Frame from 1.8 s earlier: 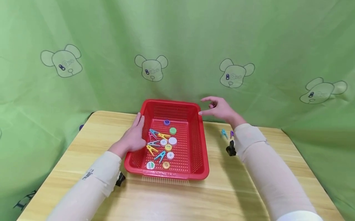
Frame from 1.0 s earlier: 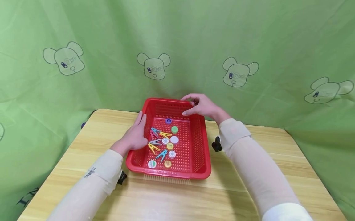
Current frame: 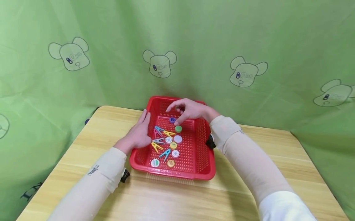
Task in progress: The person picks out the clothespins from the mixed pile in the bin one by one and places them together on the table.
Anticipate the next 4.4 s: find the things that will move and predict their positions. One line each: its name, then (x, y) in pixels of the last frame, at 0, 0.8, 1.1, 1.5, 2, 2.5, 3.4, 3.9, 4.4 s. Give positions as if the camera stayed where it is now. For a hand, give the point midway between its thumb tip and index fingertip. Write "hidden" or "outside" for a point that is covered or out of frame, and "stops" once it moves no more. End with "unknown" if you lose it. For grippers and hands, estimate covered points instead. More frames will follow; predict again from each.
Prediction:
right hand: (180, 117) (176, 125) (177, 127) (177, 129) (176, 131) stops

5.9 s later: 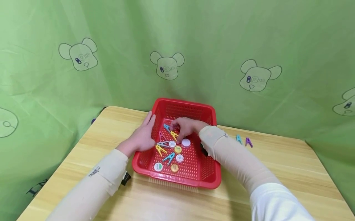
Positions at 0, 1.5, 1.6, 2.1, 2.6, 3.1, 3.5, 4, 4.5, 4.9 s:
yellow clothespin: (175, 135) (171, 128) (171, 128) (171, 124) (175, 118) (182, 113) (191, 114) (204, 114) (215, 114) (225, 117)
right hand: (183, 136) (180, 130) (179, 129) (179, 126) (183, 119) (191, 116) (200, 116) (213, 116) (223, 117) (233, 119)

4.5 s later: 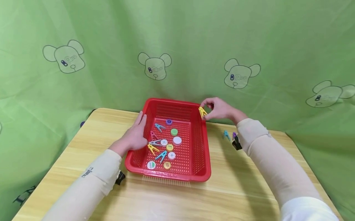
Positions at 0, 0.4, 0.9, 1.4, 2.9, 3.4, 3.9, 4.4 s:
yellow clothespin: (202, 112) (213, 114) (224, 117) (232, 121) (246, 134) stops
right hand: (210, 114) (220, 115) (232, 119) (239, 123) (253, 135) stops

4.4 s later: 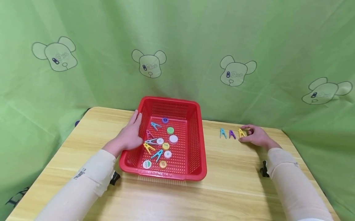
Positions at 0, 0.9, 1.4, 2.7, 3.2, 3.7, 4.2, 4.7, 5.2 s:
right hand: (247, 134) (246, 123) (233, 117) (194, 104) (184, 103) (174, 106) (170, 109) (166, 112) (163, 118)

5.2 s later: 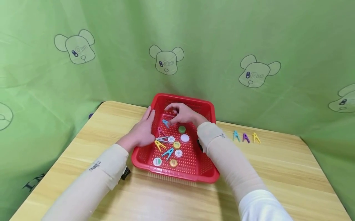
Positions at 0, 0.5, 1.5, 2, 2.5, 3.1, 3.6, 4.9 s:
light blue clothespin: (166, 123) (166, 123) (166, 123) (166, 123) (166, 124) (166, 123) (166, 122) (175, 114)
right hand: (176, 116) (175, 122) (175, 124) (173, 124) (172, 124) (173, 124) (173, 124) (182, 117)

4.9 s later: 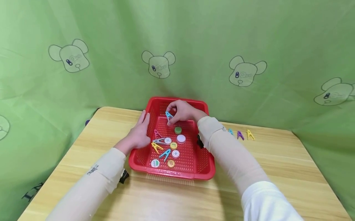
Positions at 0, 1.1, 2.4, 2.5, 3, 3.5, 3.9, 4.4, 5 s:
light blue clothespin: (169, 116) (182, 110) (208, 116) (210, 117) (218, 121) (229, 129) (234, 135) (236, 140) (235, 144)
right hand: (177, 118) (189, 113) (214, 119) (216, 120) (224, 124) (234, 132) (239, 138) (242, 142) (241, 147)

